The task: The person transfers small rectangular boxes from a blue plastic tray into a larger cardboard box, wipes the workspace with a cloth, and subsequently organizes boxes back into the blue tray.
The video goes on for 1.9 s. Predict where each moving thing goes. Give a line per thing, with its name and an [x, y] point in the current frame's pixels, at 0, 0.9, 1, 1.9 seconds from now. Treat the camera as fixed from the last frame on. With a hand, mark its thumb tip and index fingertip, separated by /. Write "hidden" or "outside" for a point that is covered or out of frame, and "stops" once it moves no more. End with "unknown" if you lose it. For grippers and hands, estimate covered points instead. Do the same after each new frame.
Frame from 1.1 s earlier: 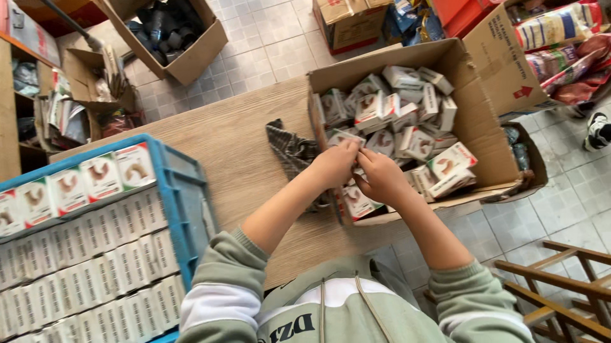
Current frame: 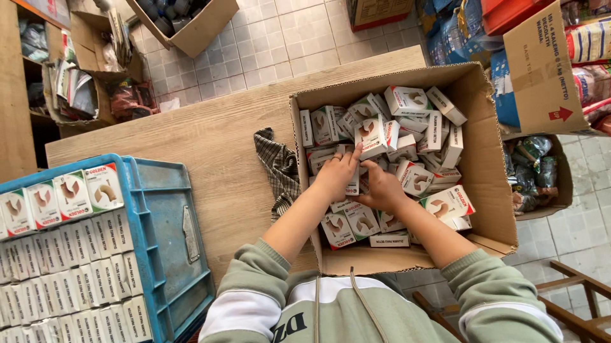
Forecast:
stack of small white boxes: [351, 174] [254, 242] [247, 247] hidden
dark plaid cloth: [279, 170] [279, 170] [279, 170] [265, 197]
left hand: [339, 194]/[359, 146] [259, 272]/[240, 219] [252, 271]/[235, 226] [263, 259]/[251, 223]
right hand: [351, 198]/[363, 165] [272, 265]/[258, 230] [264, 262]/[247, 233] [256, 258]/[249, 233]

